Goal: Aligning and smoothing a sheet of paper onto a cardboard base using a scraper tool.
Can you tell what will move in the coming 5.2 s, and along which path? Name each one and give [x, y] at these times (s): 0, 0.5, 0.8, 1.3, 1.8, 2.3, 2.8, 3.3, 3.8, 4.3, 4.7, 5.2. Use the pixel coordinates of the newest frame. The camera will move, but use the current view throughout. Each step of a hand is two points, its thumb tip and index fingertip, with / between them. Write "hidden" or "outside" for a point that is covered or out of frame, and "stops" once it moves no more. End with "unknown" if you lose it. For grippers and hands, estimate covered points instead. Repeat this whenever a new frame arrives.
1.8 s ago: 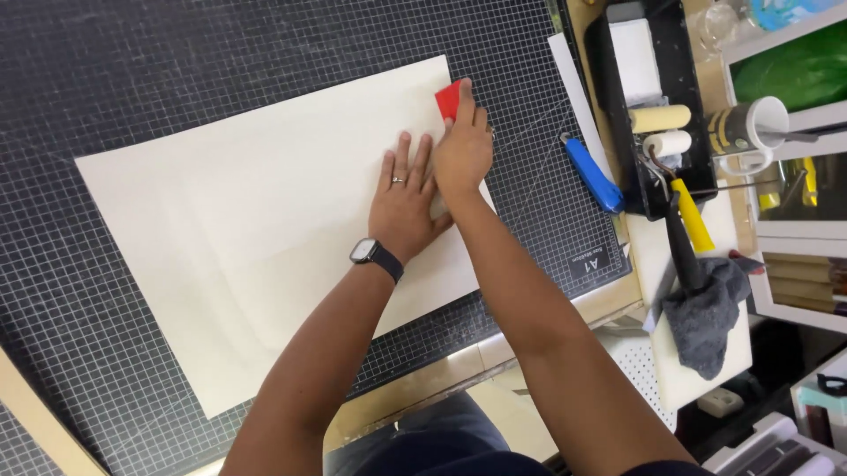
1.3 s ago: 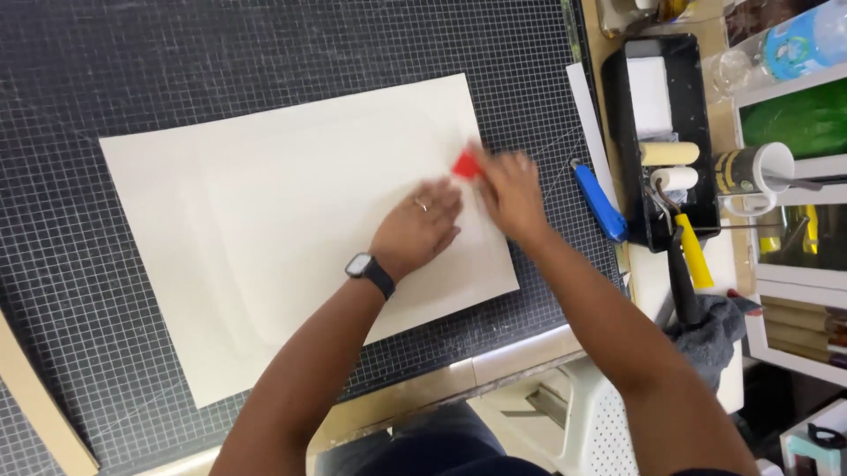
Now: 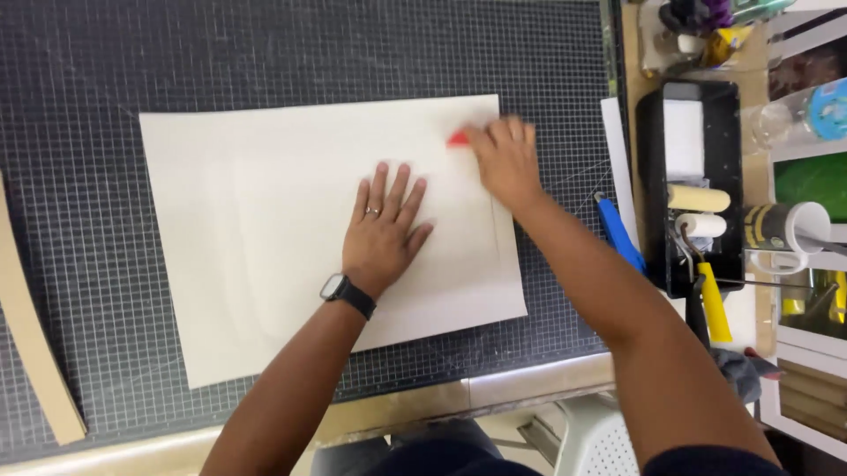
red plastic scraper: [461, 138] [458, 106] [400, 107] [376, 88] [469, 222] [439, 299] [350, 116] [408, 150] [389, 142] [354, 69] [388, 196] [306, 82]
white paper sheet on cardboard base: [337, 233] [337, 233] [337, 233] [325, 234] [325, 234] [300, 246] stops
left hand: [432, 227]/[423, 182] [410, 225]/[393, 173] [408, 224]/[393, 173] [394, 232]/[370, 181] [324, 237]/[276, 186] [332, 179]/[297, 135] [338, 171]/[309, 128] [353, 154]/[315, 119] [351, 148]/[331, 107] [349, 148]/[328, 104] [332, 156]/[317, 117] [291, 218]/[237, 178]
right hand: [472, 145]/[465, 133] [465, 111]/[461, 93] [413, 115]/[399, 93] [363, 122]/[364, 50] [484, 233]/[475, 196] [449, 308]/[440, 278] [369, 122]/[358, 109] [407, 162]/[421, 122] [390, 163]/[405, 125] [360, 90]/[366, 44] [407, 198]/[388, 183] [328, 94]/[305, 63]

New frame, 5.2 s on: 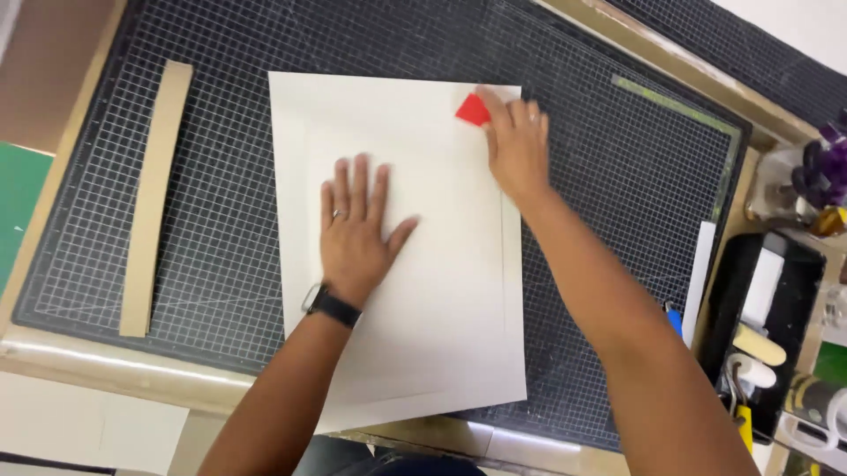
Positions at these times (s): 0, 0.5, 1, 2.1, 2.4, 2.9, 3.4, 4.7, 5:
red plastic scraper: [474, 110] [328, 166] [306, 137] [314, 172] [308, 150] [415, 129] [455, 140] [466, 151] [465, 329]
left hand: [416, 221]/[384, 167] [417, 250]/[402, 207] [418, 253]/[400, 217] [413, 256]/[403, 226] [414, 252]/[403, 218] [417, 252]/[398, 204] [421, 259]/[406, 209] [414, 250]/[404, 206] [413, 251]/[403, 207]
right hand: [486, 126]/[483, 95] [348, 170]/[327, 152] [330, 143]/[310, 129] [345, 183]/[319, 163] [340, 162]/[314, 142] [420, 143]/[420, 115] [468, 158]/[466, 132] [477, 165]/[473, 141] [482, 335]/[483, 329]

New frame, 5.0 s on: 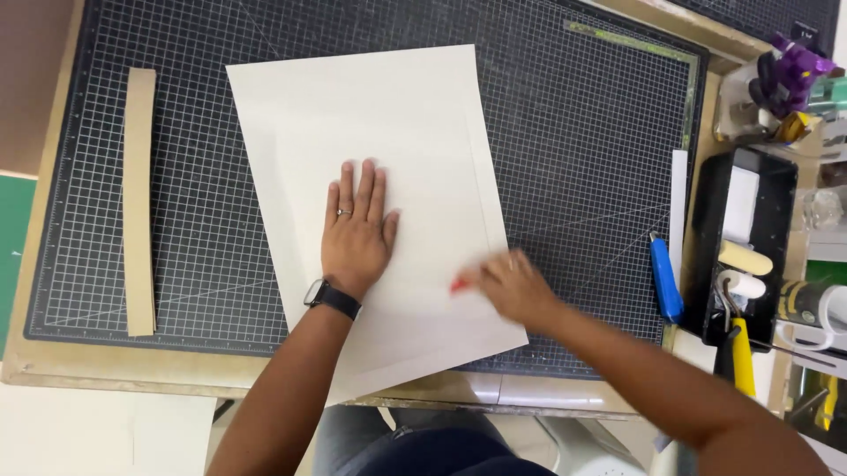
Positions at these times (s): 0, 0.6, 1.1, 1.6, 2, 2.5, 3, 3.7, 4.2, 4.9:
red plastic scraper: [461, 283] [401, 286] [354, 279] [336, 302] [327, 331] [332, 337] [333, 320] [463, 265] [435, 39] [350, 57]
left hand: [398, 214]/[382, 173] [362, 189]/[347, 148] [357, 170]/[357, 131] [363, 155]/[366, 117] [366, 206]/[358, 158] [367, 204]/[359, 158] [364, 206]/[359, 159] [415, 150]/[392, 104] [413, 144]/[389, 101] [388, 129]/[355, 85]
right hand: [477, 285]/[478, 280] [418, 285]/[398, 289] [382, 287]/[361, 267] [380, 310]/[338, 291] [355, 327]/[331, 322] [356, 341]/[335, 327] [319, 366]/[341, 306] [481, 268]/[469, 254] [444, 48]/[440, 26] [365, 63]/[351, 40]

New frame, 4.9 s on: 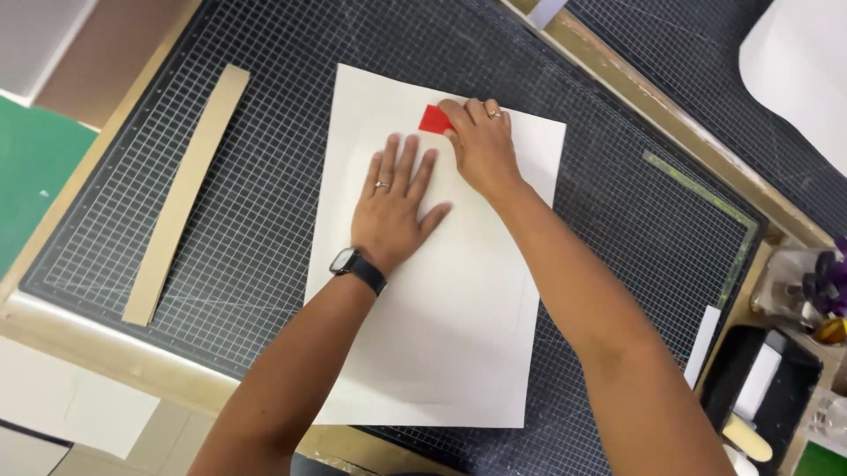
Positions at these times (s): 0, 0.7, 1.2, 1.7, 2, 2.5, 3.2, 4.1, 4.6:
red plastic scraper: [435, 120] [372, 102] [516, 149] [555, 355] [553, 326] [490, 214] [484, 304] [484, 210] [470, 206]
white paper sheet on cardboard base: [429, 254] [429, 254] [432, 263] [410, 270] [420, 267] stops
left hand: [450, 207]/[433, 153] [446, 205]/[431, 153] [419, 314]/[388, 264] [433, 231]/[459, 194] [465, 330]/[469, 281] [458, 350]/[440, 287] [460, 348]/[441, 286] [460, 354]/[440, 288] [449, 347]/[432, 286]
right hand: [448, 131]/[442, 106] [390, 111]/[377, 83] [517, 162]/[516, 130] [558, 375]/[559, 342] [523, 345]/[563, 296] [494, 230]/[503, 209] [489, 316]/[491, 296] [488, 223]/[494, 206] [475, 220]/[480, 200]

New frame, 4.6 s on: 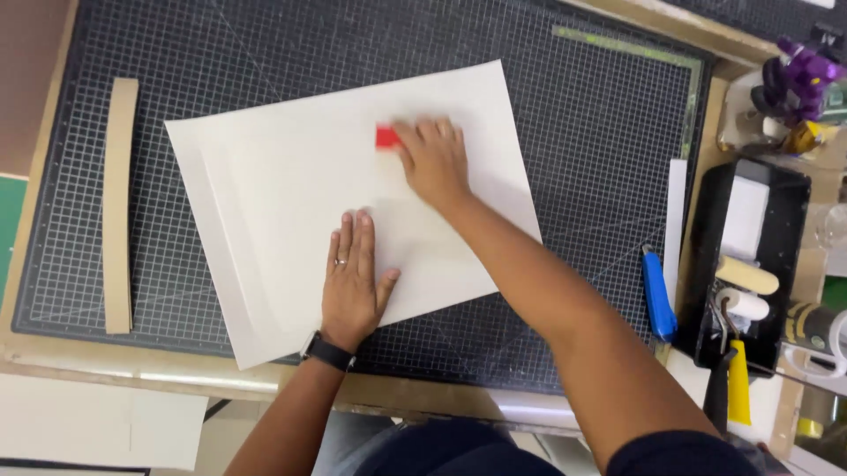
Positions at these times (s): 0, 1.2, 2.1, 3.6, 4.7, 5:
red plastic scraper: [388, 136] [465, 110] [464, 109] [492, 136] [450, 85] [448, 85]
left hand: [399, 269]/[368, 219] [456, 188]/[443, 145] [453, 187]/[445, 151] [476, 198]/[463, 140] [446, 215]/[437, 166] [333, 209]/[288, 157]
right hand: [398, 149]/[394, 127] [478, 116]/[469, 97] [473, 118]/[469, 100] [489, 154]/[514, 128] [460, 87]/[457, 73] [460, 88]/[451, 72]

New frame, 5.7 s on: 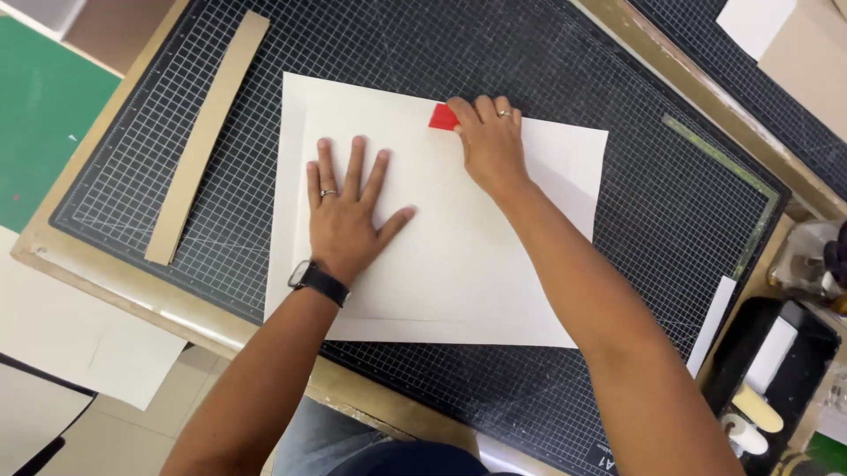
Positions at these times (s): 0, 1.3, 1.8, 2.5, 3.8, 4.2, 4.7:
red plastic scraper: [443, 118] [339, 83] [385, 100] [378, 107] [317, 142] [344, 124] [342, 119]
left hand: [414, 212]/[386, 153] [401, 210]/[371, 152] [396, 228]/[394, 181] [313, 257]/[309, 204] stops
right hand: [461, 126]/[452, 105] [359, 106]/[343, 63] [386, 127]/[403, 93] [379, 132]/[395, 111] [335, 158]/[328, 130] [361, 141]/[356, 115] [356, 137]/[354, 110]

